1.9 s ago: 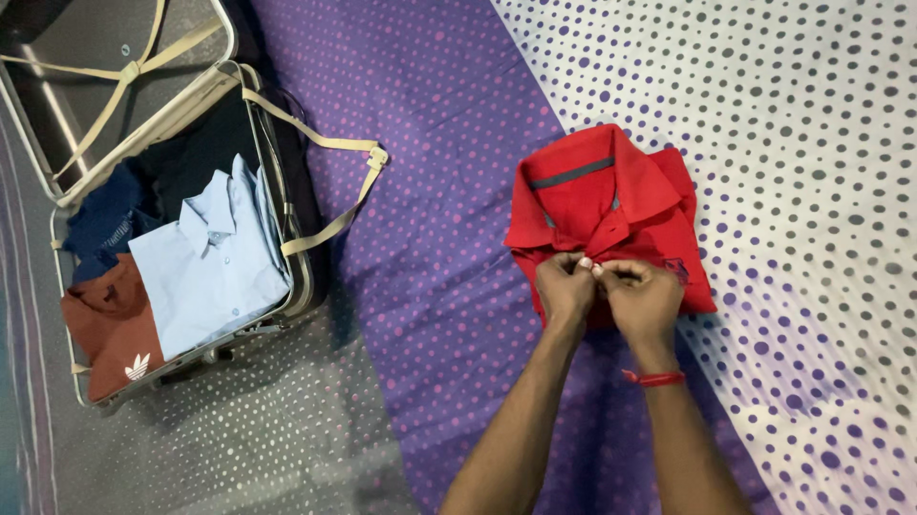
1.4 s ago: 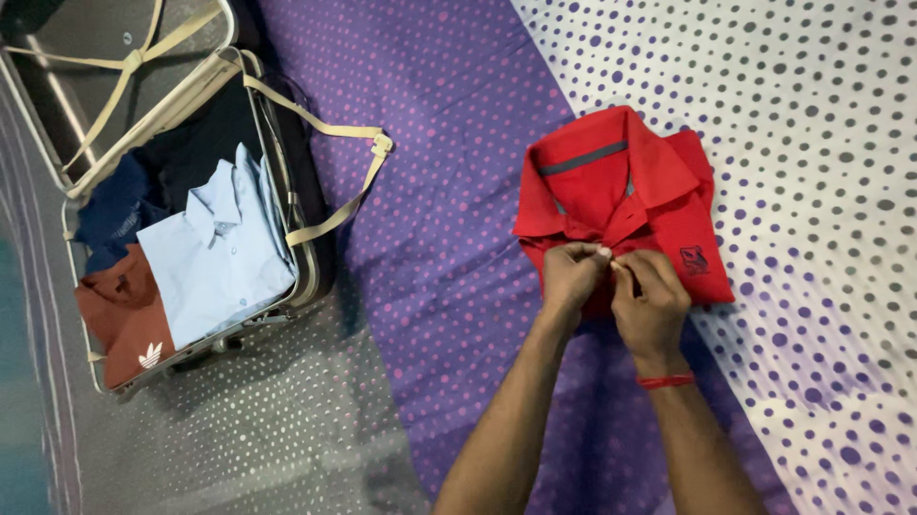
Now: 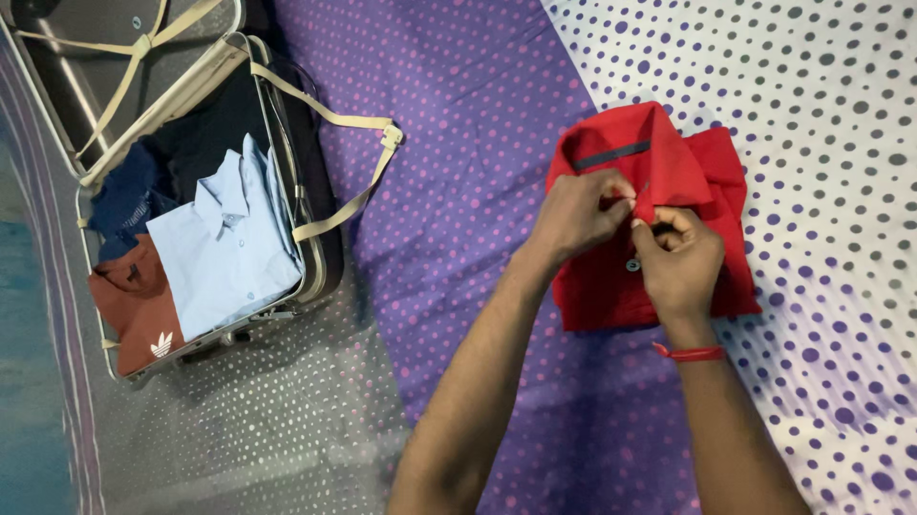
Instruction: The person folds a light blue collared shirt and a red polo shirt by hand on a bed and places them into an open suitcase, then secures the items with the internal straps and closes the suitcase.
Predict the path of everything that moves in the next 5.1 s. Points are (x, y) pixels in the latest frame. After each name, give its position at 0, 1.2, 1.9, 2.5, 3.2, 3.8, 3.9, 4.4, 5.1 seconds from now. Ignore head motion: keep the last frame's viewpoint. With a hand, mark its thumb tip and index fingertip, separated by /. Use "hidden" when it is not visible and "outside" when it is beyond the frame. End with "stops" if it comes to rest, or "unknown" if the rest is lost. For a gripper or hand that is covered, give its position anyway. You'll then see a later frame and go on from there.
left hand: (628, 204)/(625, 196) (612, 220)/(655, 197) (620, 230)/(630, 210) (609, 230)/(628, 212) (612, 227)/(629, 210) (619, 218)/(626, 194) (585, 212)/(574, 190) (535, 213)/(529, 216) (559, 295)/(550, 290)
right hand: (636, 223)/(643, 212) (643, 232)/(633, 226) (640, 221)/(636, 221) (646, 221)/(638, 224) (648, 215)/(638, 221) (650, 217)/(642, 222) (685, 215)/(684, 207) (743, 235)/(752, 234) (754, 287)/(767, 286)

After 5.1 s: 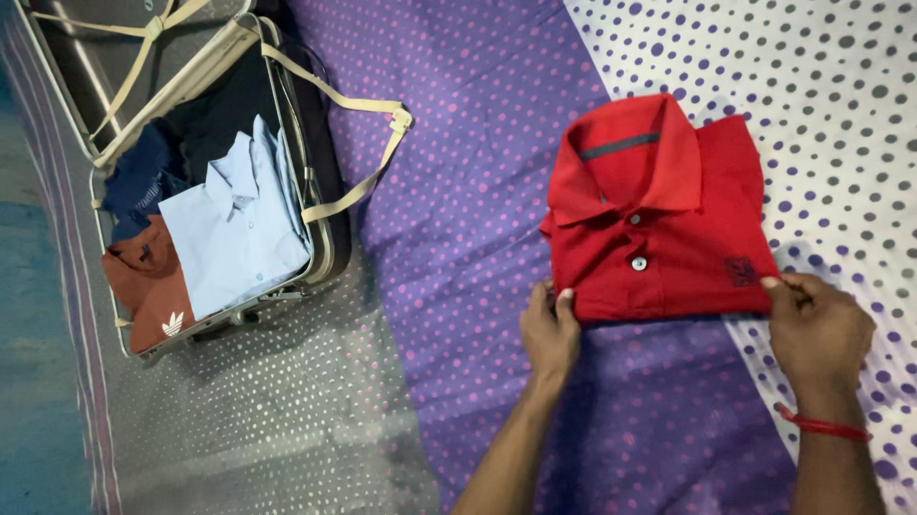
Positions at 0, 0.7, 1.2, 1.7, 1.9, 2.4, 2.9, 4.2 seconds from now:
red polo shirt: (659, 222) (653, 224) (653, 215) (654, 222) (654, 225) (654, 225) (648, 212) (639, 211)
left hand: (568, 287)/(559, 283) (582, 199)/(573, 190) (557, 202)/(544, 175) (544, 215)/(535, 186) (547, 235)/(526, 212) (612, 287)/(584, 242) (677, 245)/(669, 210) (597, 264)/(568, 227)
right hand: (765, 286)/(778, 287) (725, 164)/(735, 155) (744, 150)/(750, 143) (760, 150)/(765, 142) (753, 164)/(767, 149) (716, 244)/(758, 195) (758, 226)/(786, 202) (666, 245)/(691, 190)

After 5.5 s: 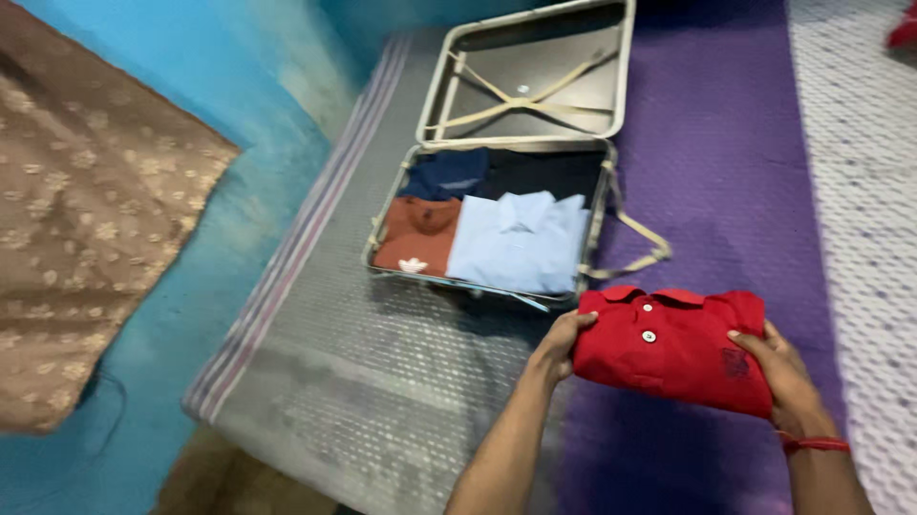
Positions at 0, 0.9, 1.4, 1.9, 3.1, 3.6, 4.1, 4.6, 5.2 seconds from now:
red polo shirt: (671, 348) (421, 245) (429, 246) (423, 242) (416, 236) stops
beige suitcase strap with buckle: (662, 250) (662, 250) (662, 250) (662, 250) (662, 250) (662, 250) (662, 250) (663, 262) (579, 188)
left hand: (597, 314)/(610, 310) (386, 244)/(386, 238) (390, 273)/(386, 258) (401, 279)/(397, 282) (514, 248)/(519, 231) (499, 241)/(507, 225) (515, 253)/(525, 238) (571, 246)/(581, 236) (509, 215)/(512, 203)
right hand: (732, 333)/(731, 314) (445, 237)/(452, 229) (457, 284)/(475, 263) (437, 295)/(447, 291) (582, 232)/(589, 222) (576, 224)/(586, 215) (611, 272)/(620, 265) (671, 277)/(671, 254) (576, 189)/(581, 183)

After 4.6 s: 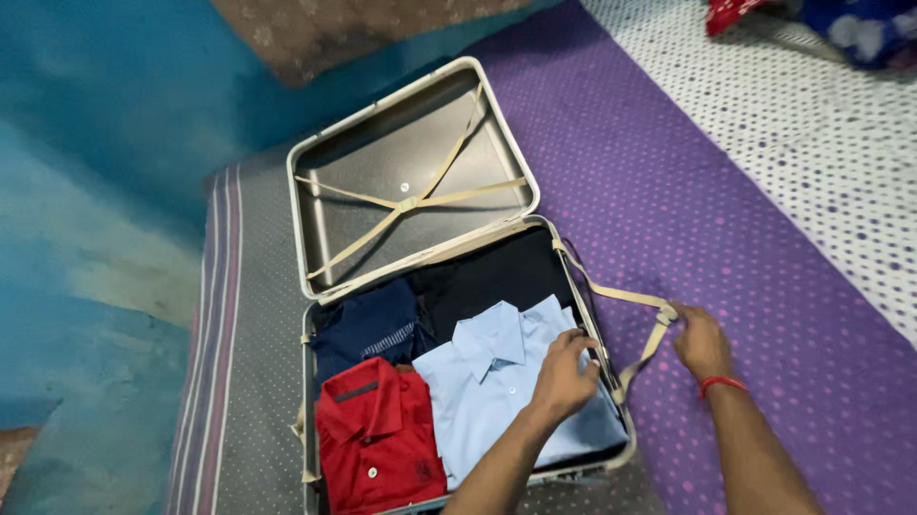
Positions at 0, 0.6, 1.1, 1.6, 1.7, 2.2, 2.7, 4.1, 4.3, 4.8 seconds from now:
beige suitcase strap with buckle: (666, 313) (518, 277) (419, 379) (394, 395) (379, 400) (376, 390) (407, 381) (410, 373) (394, 374) (397, 382)
beige suitcase strap with clip: (298, 426) (298, 426) (298, 426) (298, 426) (298, 426) (298, 426) (298, 426) (350, 372) (412, 384) (372, 384)
left hand: (595, 366)/(596, 345) (486, 350)/(481, 332) (390, 393)/(386, 380) (368, 414)/(366, 403) (369, 415)/(368, 404) (371, 412)/(370, 400) (335, 418)/(331, 411) (366, 359)/(369, 356) (421, 378)/(423, 352) (385, 381)/(386, 377)
right hand: (690, 330)/(672, 303) (561, 290)/(562, 280) (457, 371)/(453, 365) (469, 391)/(457, 380) (459, 393)/(447, 387) (445, 381)/(435, 382) (453, 371)/(451, 372) (459, 364)/(457, 364) (454, 363)/(453, 363) (454, 372)/(449, 366)

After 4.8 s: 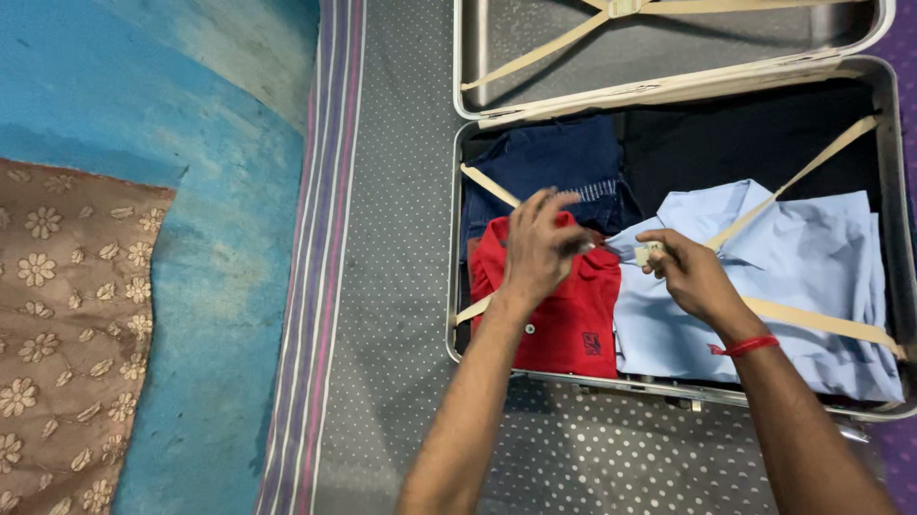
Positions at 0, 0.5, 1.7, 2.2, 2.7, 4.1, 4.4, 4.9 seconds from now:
grey hard-shell suitcase: (676, 160) (676, 160) (676, 160) (676, 160) (676, 160) (676, 160) (631, 100) (598, 87)
beige suitcase strap with buckle: (648, 255) (640, 259) (633, 267) (636, 267) (630, 263) (791, 156) stops
beige suitcase strap with clip: (580, 246) (622, 263) (615, 270) (534, 254) (562, 256) (644, 155) stops
left hand: (579, 245)/(584, 240) (611, 281)/(631, 228) (609, 277)/(605, 259) (518, 252)/(522, 239) (551, 258)/(554, 252) (712, 145)/(706, 111) (777, 27)/outside (760, 33)/outside
right hand: (654, 252)/(642, 243) (643, 255)/(638, 249) (634, 263)/(628, 258) (641, 268)/(636, 259) (635, 262)/(633, 253) (811, 124)/(824, 75) outside outside

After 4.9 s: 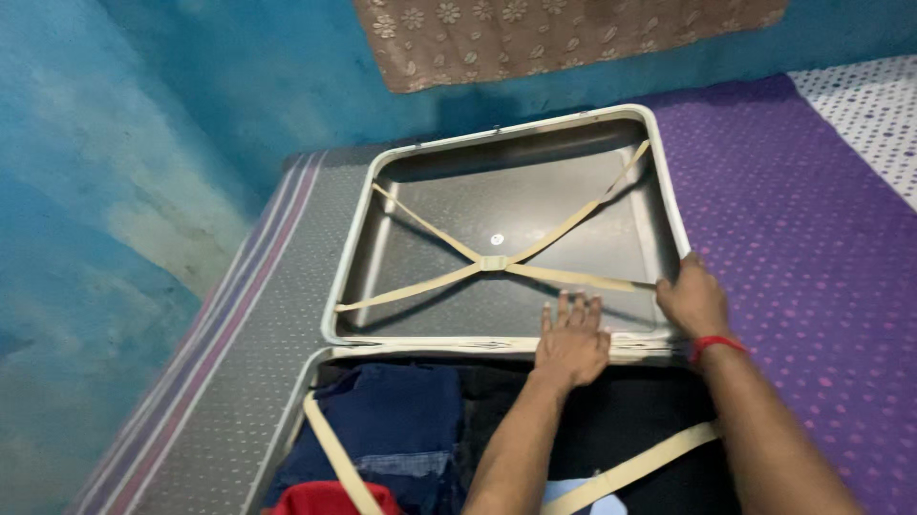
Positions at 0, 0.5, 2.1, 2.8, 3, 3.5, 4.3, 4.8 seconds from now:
grey hard-shell suitcase: (502, 329) (502, 333) (459, 352) outside outside outside outside outside
left hand: (607, 329)/(593, 294) (595, 328)/(581, 291) (772, 306)/(738, 267) outside outside outside outside outside
right hand: (661, 279)/(691, 258) (669, 266)/(679, 274) (841, 231)/(839, 226) outside outside outside outside outside

